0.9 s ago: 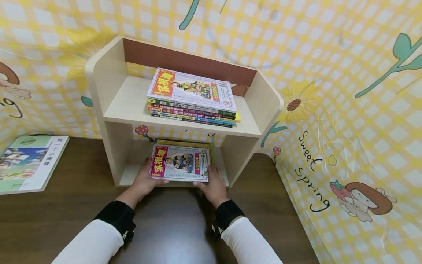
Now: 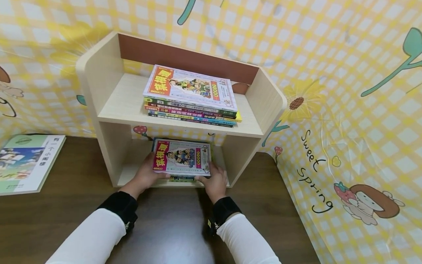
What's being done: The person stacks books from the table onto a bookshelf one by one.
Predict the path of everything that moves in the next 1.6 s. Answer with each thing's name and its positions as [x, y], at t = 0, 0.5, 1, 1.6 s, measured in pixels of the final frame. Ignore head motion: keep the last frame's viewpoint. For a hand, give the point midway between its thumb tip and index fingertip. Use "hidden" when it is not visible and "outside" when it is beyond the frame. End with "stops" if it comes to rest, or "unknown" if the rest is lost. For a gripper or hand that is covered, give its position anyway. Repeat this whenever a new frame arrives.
left hand: [161, 160] [160, 159] [154, 165] [124, 189]
right hand: [196, 168] [197, 167] [196, 173] [196, 198]

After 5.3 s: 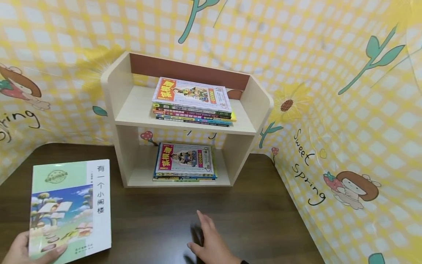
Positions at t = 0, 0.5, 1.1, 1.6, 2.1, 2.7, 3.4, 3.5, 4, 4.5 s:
light green book with sky illustration: [71, 209] [147, 214] [169, 208] [180, 208] [179, 201] [180, 207] [179, 201] [178, 198] [176, 189] [180, 182]
left hand: [62, 237] [124, 235] [155, 228] [163, 229] [146, 203] [147, 194] [147, 196] [145, 195] [141, 192] [140, 187]
right hand: [186, 226] [180, 216] [186, 209] [193, 202] [196, 191] [195, 192] [200, 178] [203, 175] [207, 179] [208, 183]

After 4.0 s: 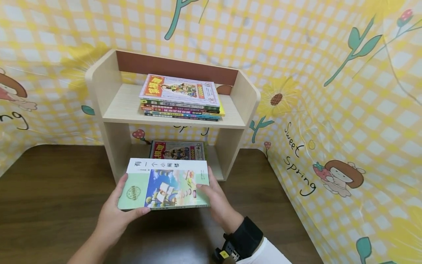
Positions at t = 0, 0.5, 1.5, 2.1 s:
light green book with sky illustration: [166, 184] [167, 176] [177, 120] hidden
left hand: [132, 188] [130, 183] [136, 119] unknown
right hand: [198, 174] [198, 177] [209, 125] unknown

